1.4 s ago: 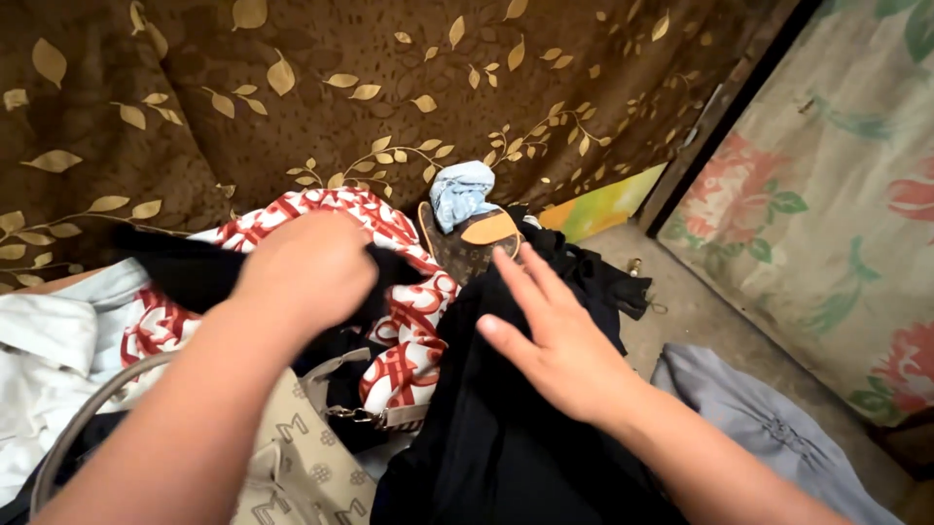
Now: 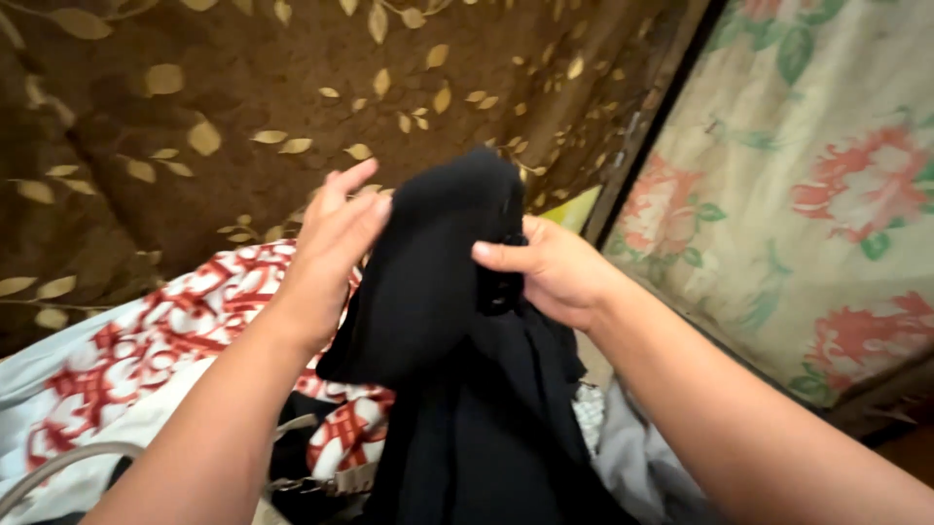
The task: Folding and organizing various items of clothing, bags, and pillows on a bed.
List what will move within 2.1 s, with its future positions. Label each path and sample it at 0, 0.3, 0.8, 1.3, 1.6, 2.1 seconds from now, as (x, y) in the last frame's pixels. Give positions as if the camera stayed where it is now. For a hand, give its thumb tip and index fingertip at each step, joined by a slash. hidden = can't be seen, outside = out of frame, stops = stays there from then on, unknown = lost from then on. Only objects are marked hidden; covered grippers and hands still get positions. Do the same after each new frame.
black bra with straps: (430, 262) (543, 277) (753, 355) (846, 376) outside outside
left hand: (368, 211)/(388, 200) (567, 273)/(514, 122) (764, 291)/(768, 272) (853, 375)/(759, 331) outside outside
right hand: (476, 252)/(454, 236) (591, 264)/(568, 243) (815, 360)/(764, 318) (888, 380)/(848, 353) outside outside

